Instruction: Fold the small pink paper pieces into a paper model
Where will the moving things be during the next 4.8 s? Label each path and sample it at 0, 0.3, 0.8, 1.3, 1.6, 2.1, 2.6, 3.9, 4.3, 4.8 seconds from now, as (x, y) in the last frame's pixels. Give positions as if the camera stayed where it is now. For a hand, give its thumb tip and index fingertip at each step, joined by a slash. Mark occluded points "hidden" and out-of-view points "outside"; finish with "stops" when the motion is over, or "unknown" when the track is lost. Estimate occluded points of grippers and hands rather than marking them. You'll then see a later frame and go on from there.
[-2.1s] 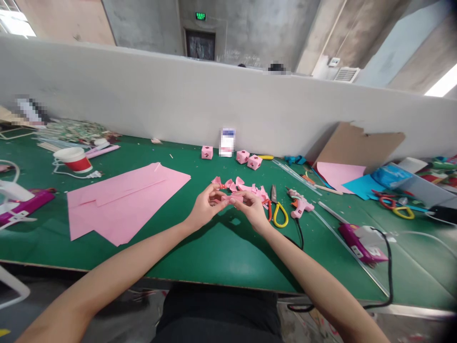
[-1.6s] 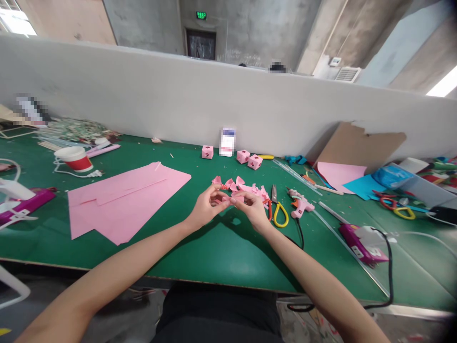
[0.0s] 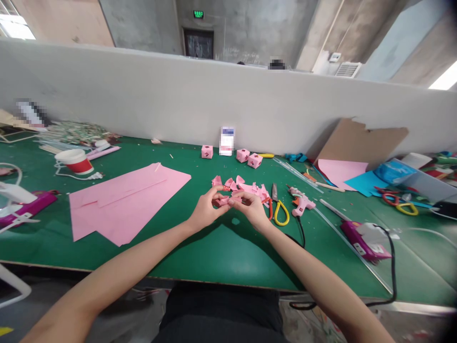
small folded pink paper piece: (227, 201) (227, 201) (229, 200) (229, 196) (228, 195) (229, 196) (228, 191) (229, 197) (229, 197) (229, 193)
left hand: (232, 206)/(227, 192) (233, 206)/(227, 191) (232, 204)/(225, 191) (230, 200)/(223, 188) (229, 198)/(221, 186) (229, 198)/(222, 187) (225, 193)/(218, 183) (229, 201)/(224, 190) (225, 200)/(223, 187) (217, 188)/(214, 180)
right hand: (230, 203)/(231, 200) (230, 203)/(230, 201) (230, 203)/(229, 199) (230, 202)/(235, 204) (230, 199)/(233, 201) (230, 199)/(230, 201) (247, 188)/(246, 191) (232, 201)/(232, 203) (230, 201)/(233, 205) (236, 197)/(242, 203)

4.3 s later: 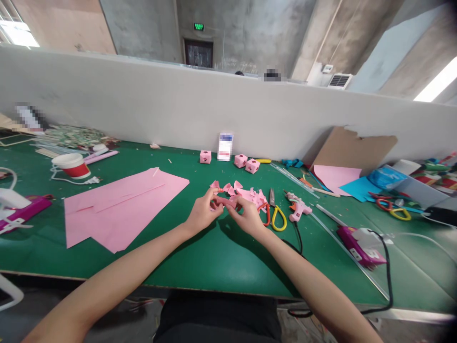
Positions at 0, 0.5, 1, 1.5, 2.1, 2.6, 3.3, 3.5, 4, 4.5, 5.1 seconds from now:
small folded pink paper piece: (226, 202) (227, 198) (226, 199) (226, 204) (228, 206) (231, 208) (228, 210) stops
left hand: (222, 205)/(221, 192) (215, 193)/(212, 185) (223, 202)/(220, 192) (223, 207)/(224, 194) (226, 206)/(223, 194) (227, 206)/(223, 194) (227, 203)/(220, 194) (228, 203)/(221, 194) (229, 205)/(222, 193) (226, 204)/(221, 194) (228, 208)/(223, 196)
right hand: (228, 206)/(231, 210) (233, 202)/(240, 209) (259, 306)/(260, 276) (248, 291)/(236, 274) (230, 210)/(228, 207) (231, 209)/(232, 211) (231, 207)/(228, 210) (228, 210)/(227, 210) (227, 213)/(227, 209) (231, 209)/(231, 206) (232, 206)/(230, 207)

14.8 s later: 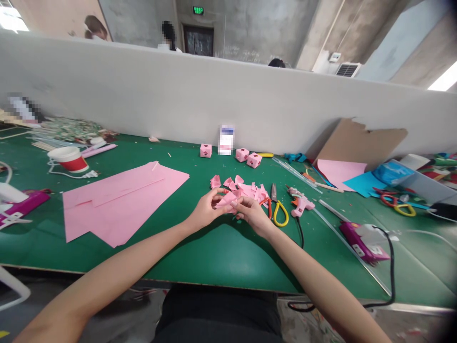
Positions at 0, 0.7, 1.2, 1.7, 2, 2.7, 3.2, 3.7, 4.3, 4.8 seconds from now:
right hand: (232, 204)/(236, 209) (232, 205)/(233, 206) (231, 206)/(234, 207) (231, 205)/(232, 206) (232, 204)/(234, 208) (229, 207)/(234, 216) (229, 207)/(232, 216) (230, 207)/(231, 213) (229, 208)/(231, 212) (238, 194)/(234, 201)

